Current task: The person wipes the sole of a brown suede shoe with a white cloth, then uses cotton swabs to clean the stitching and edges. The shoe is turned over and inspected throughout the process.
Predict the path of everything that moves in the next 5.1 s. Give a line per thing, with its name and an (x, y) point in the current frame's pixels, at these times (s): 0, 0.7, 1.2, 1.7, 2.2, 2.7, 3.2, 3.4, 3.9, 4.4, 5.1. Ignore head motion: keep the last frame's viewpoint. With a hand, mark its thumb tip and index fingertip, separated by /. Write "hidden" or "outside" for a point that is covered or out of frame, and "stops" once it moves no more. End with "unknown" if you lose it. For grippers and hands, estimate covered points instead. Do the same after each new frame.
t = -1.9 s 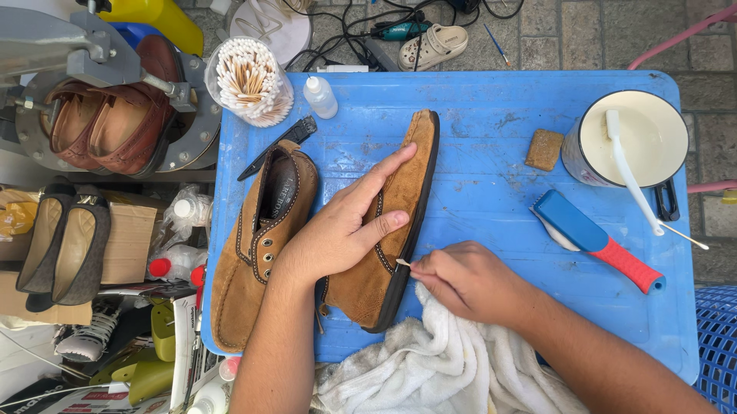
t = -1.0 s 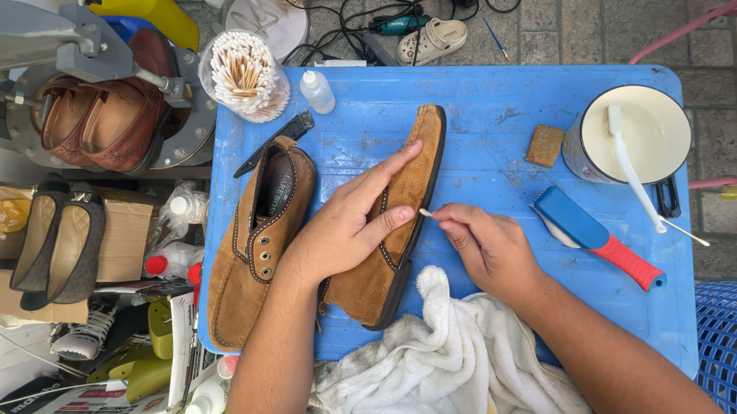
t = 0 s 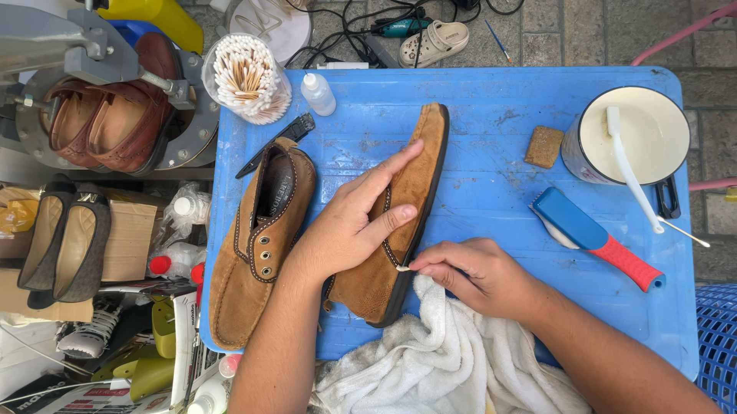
brown suede shoe with black sole: (396, 219) (398, 217) (385, 195) (385, 195) (385, 196) (387, 196) (383, 197) (383, 198) (387, 193) stops
wooden cotton swab: (415, 268) (413, 275) (432, 239) (427, 244) (424, 265) (423, 280) (418, 293) (414, 301) (426, 287) (425, 295) (429, 261)
left hand: (416, 212)/(415, 144) (417, 212)/(416, 144) (402, 187)/(389, 120) (405, 186)/(390, 119) (405, 186)/(392, 120) (406, 187)/(391, 119) (405, 185)/(389, 118) (406, 185)/(393, 120) (405, 180)/(387, 115) (409, 184)/(386, 116) (414, 184)/(390, 116)
right hand: (428, 273)/(416, 268) (422, 283)/(417, 272) (437, 248)/(434, 237) (432, 253)/(430, 241) (428, 270)/(423, 263) (431, 278)/(430, 275) (423, 291)/(425, 290) (420, 299)/(420, 298) (430, 285)/(433, 283) (428, 292)/(431, 291) (432, 263)/(434, 261)

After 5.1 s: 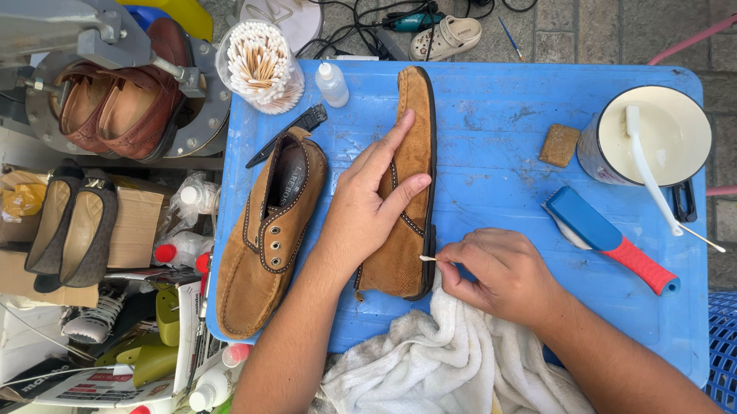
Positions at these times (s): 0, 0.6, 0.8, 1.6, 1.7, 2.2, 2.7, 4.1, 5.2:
brown suede shoe with black sole: (404, 190) (405, 190) (405, 190) (402, 189) (402, 189) (400, 191) (409, 192) (414, 180) (386, 193)
wooden cotton swab: (441, 260) (436, 282) (436, 286) (435, 290) (435, 289) (495, 254) (500, 246) (479, 224) (453, 217)
left hand: (429, 182)/(407, 112) (430, 183)/(411, 116) (430, 182)/(412, 115) (429, 182)/(413, 116) (428, 182)/(411, 116) (372, 145)/(366, 110) (384, 149)/(377, 114) (382, 163)/(365, 110) (407, 195)/(405, 159)
right hand: (443, 262)/(447, 260) (438, 281)/(451, 284) (441, 283)/(455, 289) (436, 291)/(451, 292) (435, 288)/(450, 289) (494, 254)/(496, 248) (490, 250)/(500, 242) (484, 229)/(486, 207) (464, 230)/(464, 213)

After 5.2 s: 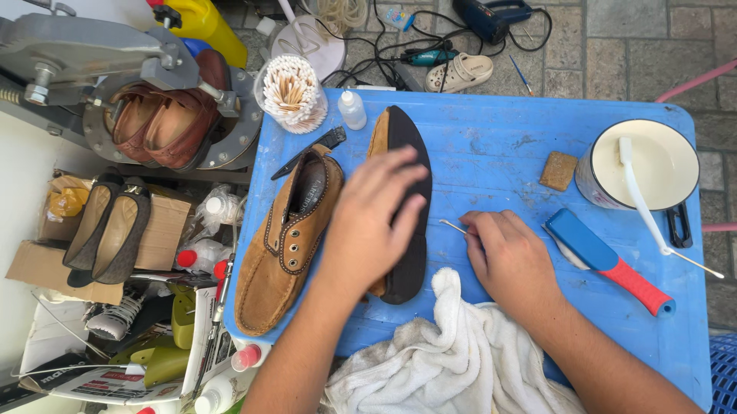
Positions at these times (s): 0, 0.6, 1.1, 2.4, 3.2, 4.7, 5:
wooden cotton swab: (461, 230) (474, 237) (480, 236) (489, 227) (491, 212) hidden hidden
small bunch of cotton swabs: hidden hidden hidden hidden (481, 187) (508, 204) (508, 204)
wooden cotton swab: hidden hidden hidden hidden hidden (662, 153) (530, 206)
left hand: (419, 205)/(418, 172) (250, 189)/(245, 187) (302, 93)/(295, 88) (283, 63)/(279, 53) (479, 165)/(476, 160) (408, 166)/(379, 124) (406, 157)/(376, 117)
right hand: (470, 243)/(470, 227) (471, 247)/(481, 225) (472, 241)/(478, 229) (480, 233)/(481, 225) (485, 219)/(495, 191) (647, 153)/(668, 146) (538, 206)/(548, 203)

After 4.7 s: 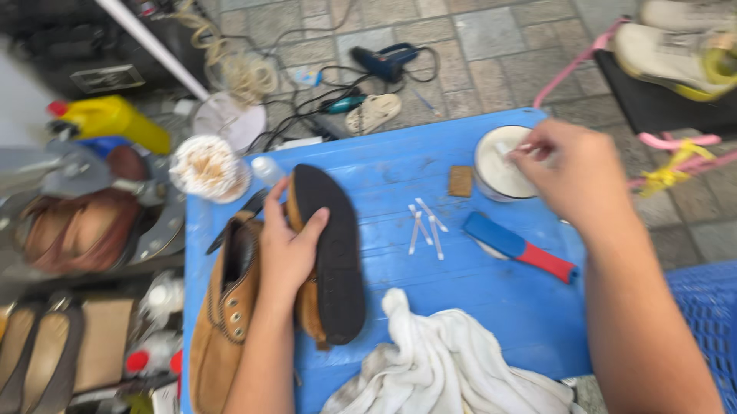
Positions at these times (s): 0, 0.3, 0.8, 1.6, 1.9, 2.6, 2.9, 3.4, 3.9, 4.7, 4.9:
brown suede shoe with black sole: (327, 255) (336, 244) (342, 248) (344, 251) stops
wooden cotton swab: (521, 154) (424, 227) (367, 267) (372, 278) (370, 279) (370, 276) (369, 278) stops
right hand: (510, 156)/(523, 147) (430, 225)/(436, 221) (372, 270)/(377, 262) (368, 282)/(389, 280) (363, 283)/(385, 283) (364, 282)/(378, 276) (361, 281)/(380, 277) (362, 290)/(376, 284) (358, 295)/(387, 292) (363, 288)/(381, 281) (358, 289)/(375, 284)

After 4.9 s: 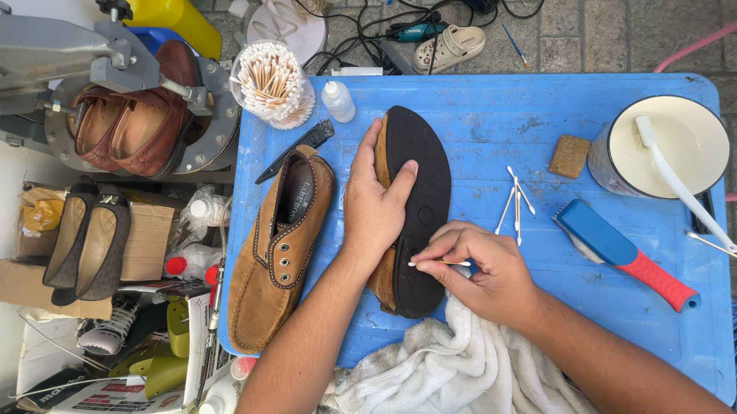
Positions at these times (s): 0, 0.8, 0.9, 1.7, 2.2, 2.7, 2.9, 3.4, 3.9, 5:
wooden cotton swab: (440, 263) (440, 278) (441, 275) (444, 266) (439, 275) (443, 269) (443, 282) (471, 249) (462, 257) (454, 245)
left hand: (412, 164)/(376, 120) (412, 165)/(377, 122) (412, 165)/(377, 122) (412, 163)/(378, 120) (415, 161)/(379, 118) (414, 163)/(378, 117) (414, 163)/(379, 118) (407, 164)/(376, 112) (418, 172)/(373, 112) (429, 184)/(377, 116)
right hand: (425, 267)/(449, 266) (426, 281)/(467, 284) (429, 279)/(465, 285) (432, 270)/(460, 266) (425, 278)/(460, 281) (429, 271)/(464, 274) (430, 288)/(459, 288) (463, 259)/(477, 247) (450, 267)/(453, 257) (442, 252)/(450, 248)

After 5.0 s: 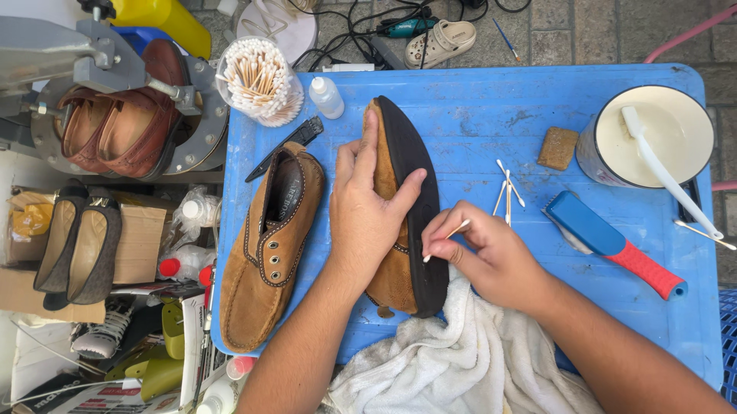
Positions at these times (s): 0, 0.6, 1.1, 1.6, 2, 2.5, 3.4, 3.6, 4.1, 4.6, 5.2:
brown suede shoe with black sole: (407, 209) (405, 211) (405, 210) (408, 209) (406, 210) (405, 210) (398, 195) (392, 189) (385, 179) (407, 176) (419, 181)
wooden cotton swab: (447, 239) (443, 249) (445, 265) (449, 261) (450, 265) (447, 270) (491, 209) (501, 209) (534, 208) stops
left hand: (420, 178)/(366, 111) (418, 179)/(364, 113) (418, 177)/(364, 113) (420, 178)/(366, 112) (418, 177)/(365, 112) (418, 174)/(363, 113) (382, 155)/(343, 100) (367, 157)/(326, 93) (357, 170)/(295, 127) (376, 173)/(323, 114) (422, 215)/(338, 115)
right hand: (435, 246)/(442, 242) (431, 255)/(440, 248) (427, 270)/(441, 260) (431, 268)/(440, 259) (428, 268)/(442, 260) (426, 273)/(442, 266) (479, 219)/(474, 190) (463, 223)/(452, 204) (416, 289)/(449, 171) (461, 237)/(442, 193) (466, 255)/(447, 190)

